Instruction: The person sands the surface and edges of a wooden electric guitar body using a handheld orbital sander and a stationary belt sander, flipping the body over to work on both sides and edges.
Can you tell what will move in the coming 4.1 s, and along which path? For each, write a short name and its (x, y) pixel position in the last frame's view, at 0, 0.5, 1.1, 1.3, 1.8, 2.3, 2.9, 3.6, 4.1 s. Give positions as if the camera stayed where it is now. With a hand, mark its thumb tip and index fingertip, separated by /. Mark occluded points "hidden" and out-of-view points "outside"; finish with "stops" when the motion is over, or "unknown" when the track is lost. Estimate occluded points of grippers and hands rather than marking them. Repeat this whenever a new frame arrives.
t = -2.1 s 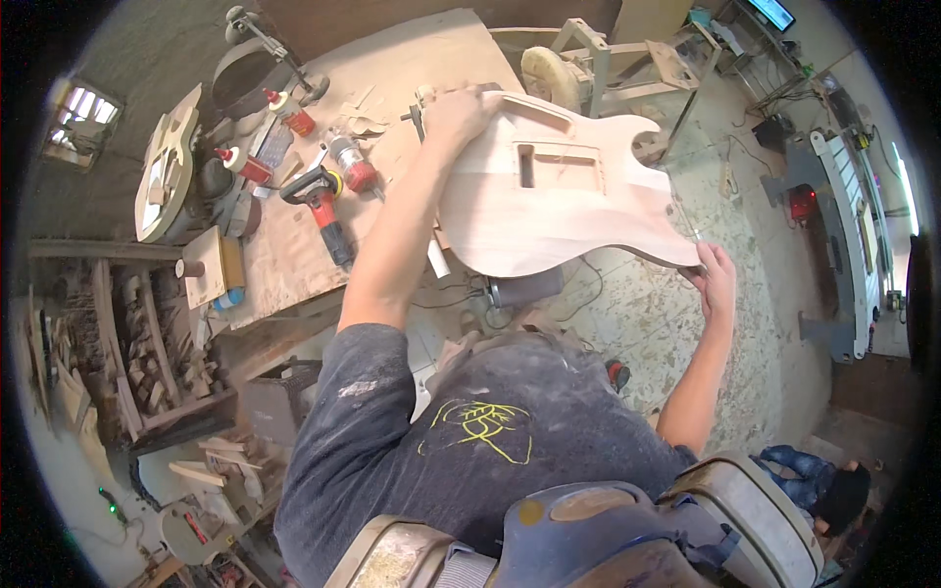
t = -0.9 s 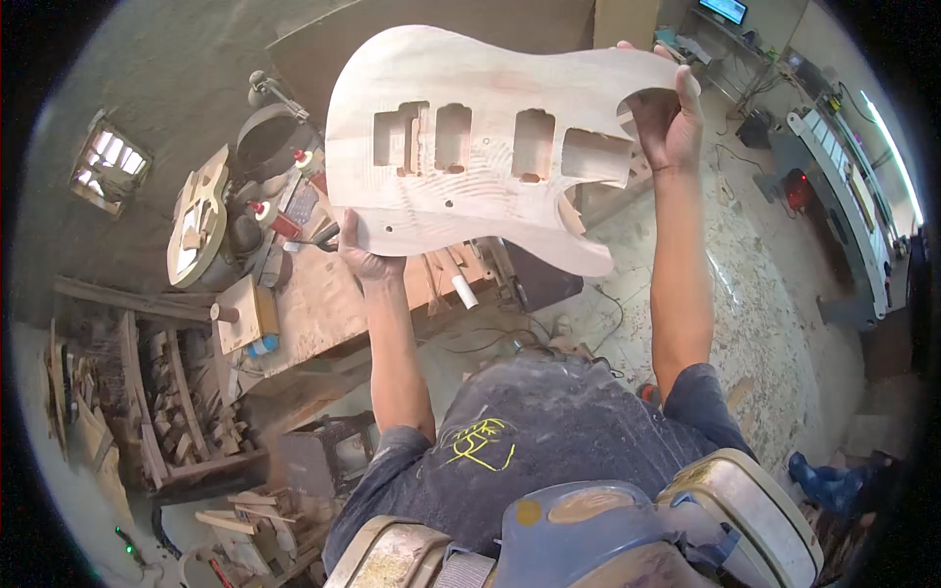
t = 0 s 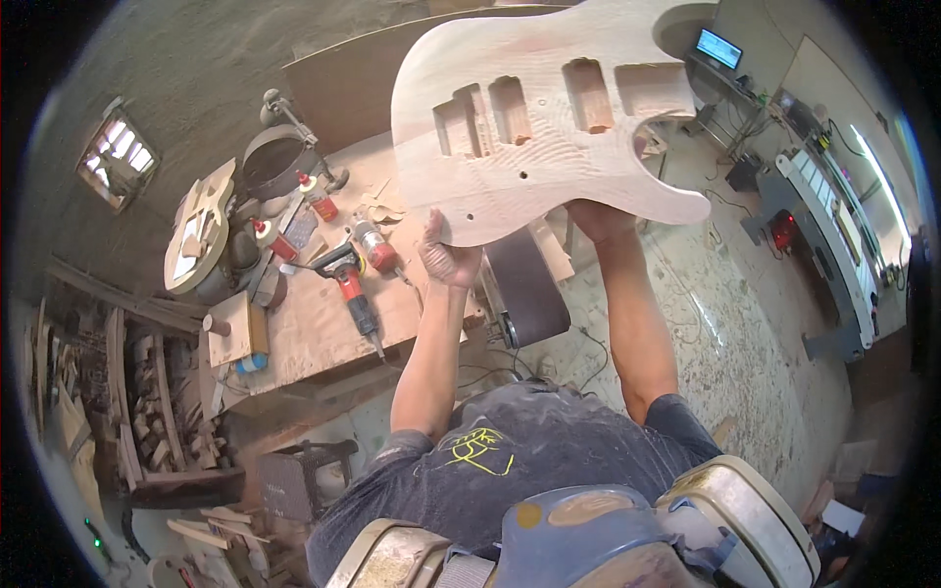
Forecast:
unfinished wooden guitar body: (541, 115) (566, 128) (616, 95) (622, 105) (692, 114) (613, 153) (506, 243) (487, 260) (466, 268)
left hand: (433, 210)/(442, 183) (438, 200)/(454, 184) (489, 154)/(509, 136) (513, 166)/(521, 148) (547, 175)/(579, 161) (442, 128)/(529, 116) (422, 301)/(426, 285) (442, 223)/(417, 228) (432, 255)/(403, 258)
right hand: (641, 148)/(587, 127) (630, 170)/(600, 146) (651, 127)/(608, 105) (646, 130)/(602, 108) (628, 140)/(585, 122) (642, 188)/(610, 184) (577, 202)/(579, 208) (541, 204)/(543, 203) (491, 195)/(510, 187)

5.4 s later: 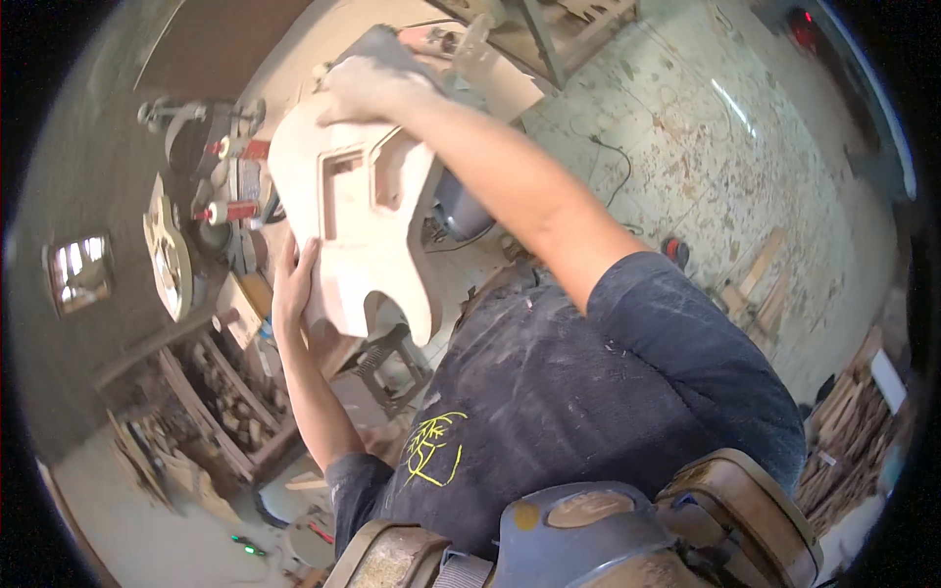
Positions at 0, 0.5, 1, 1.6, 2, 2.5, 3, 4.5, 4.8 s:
unfinished wooden guitar body: (353, 206) (339, 190) (351, 237) (300, 319) (308, 316) (315, 289) (343, 152) (363, 151) (364, 150)
left hand: (314, 241)/(304, 226) (301, 221)/(295, 212) (296, 247)/(327, 249) (313, 319)/(343, 309) (316, 324)/(347, 314) (312, 304)/(342, 285) (283, 176)/(296, 199) (319, 174)/(289, 168) (322, 175)/(294, 164)
right hand: (321, 123)/(340, 94) (325, 103)/(336, 84) (381, 41)/(369, 23) (476, 157)/(492, 130) (482, 152)/(491, 127) (473, 103)/(480, 92) (351, 42)/(354, 35) (357, 57)/(370, 41) (359, 56)/(377, 40)

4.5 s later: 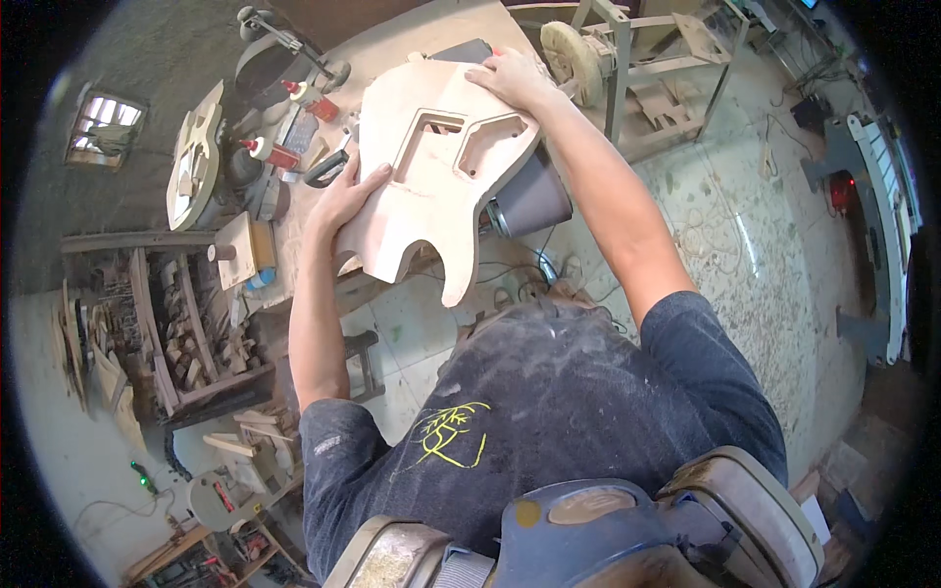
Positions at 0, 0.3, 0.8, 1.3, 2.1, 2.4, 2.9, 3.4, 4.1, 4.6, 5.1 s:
unfinished wooden guitar body: (432, 165) (434, 164) (428, 168) (421, 175) (506, 129) (573, 125) (585, 120) (596, 118) (492, 125) (424, 164) (444, 162)
left hand: (392, 166)/(359, 146) (392, 168)/(365, 145) (381, 175)/(354, 150) (372, 179)/(349, 154) (457, 97)/(423, 92) (532, 75)/(501, 61) (551, 69)/(517, 57) (557, 72)/(521, 56) (443, 99)/(407, 98) (384, 150)/(355, 130) (403, 153)/(366, 134)
right hand: (466, 78)/(480, 69) (470, 79)/(488, 72) (462, 81)/(479, 70) (455, 86)/(472, 72) (611, 109)/(602, 117) (674, 144)/(662, 146) (691, 135)/(679, 135) (698, 132)/(684, 132) (587, 83)/(582, 85) (489, 79)/(491, 70) (513, 75)/(511, 67)

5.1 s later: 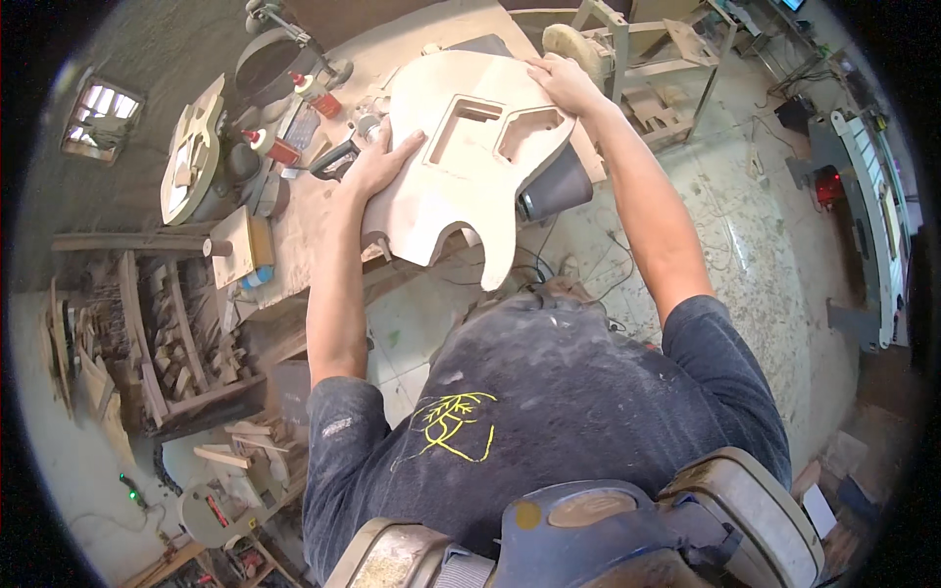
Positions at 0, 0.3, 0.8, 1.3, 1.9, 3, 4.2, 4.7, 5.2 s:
unfinished wooden guitar body: (462, 150) (470, 148) (445, 157) (480, 140) (442, 150) (480, 134) (439, 154) (439, 151) (449, 149)
left hand: (425, 136)/(382, 121) (430, 137)/(389, 123) (402, 147)/(366, 131) (439, 127)/(399, 109) (400, 131)/(374, 112) (453, 107)/(430, 82) (399, 147)/(359, 129) (398, 148)/(357, 125) (412, 150)/(368, 124)
right hand: (531, 69)/(527, 63) (535, 67)/(529, 61) (510, 72)/(506, 66) (547, 67)/(543, 59) (517, 74)/(516, 67) (583, 87)/(580, 81) (499, 66)/(499, 63) (498, 66)/(500, 63) (510, 68)/(510, 61)

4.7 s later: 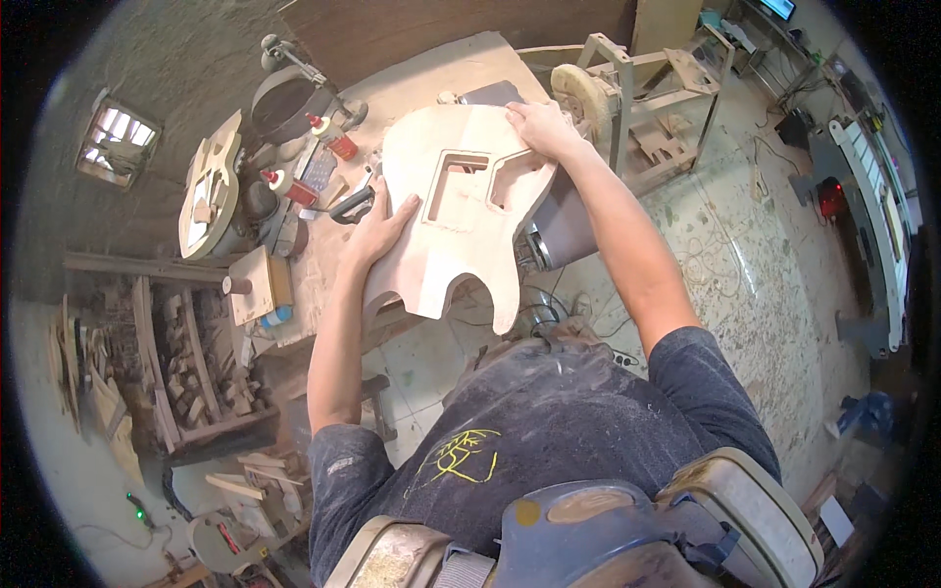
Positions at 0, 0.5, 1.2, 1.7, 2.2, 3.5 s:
left hand: (417, 198)/(376, 174) (431, 200)/(387, 172) (436, 198)/(388, 172) (445, 199)/(397, 165) (434, 205)/(396, 166) (433, 202)/(397, 164)
right hand: (510, 114)/(511, 111) (522, 116)/(521, 108) (518, 116)/(518, 106) (534, 118)/(533, 107) (540, 129)/(537, 112) (537, 130)/(541, 119)

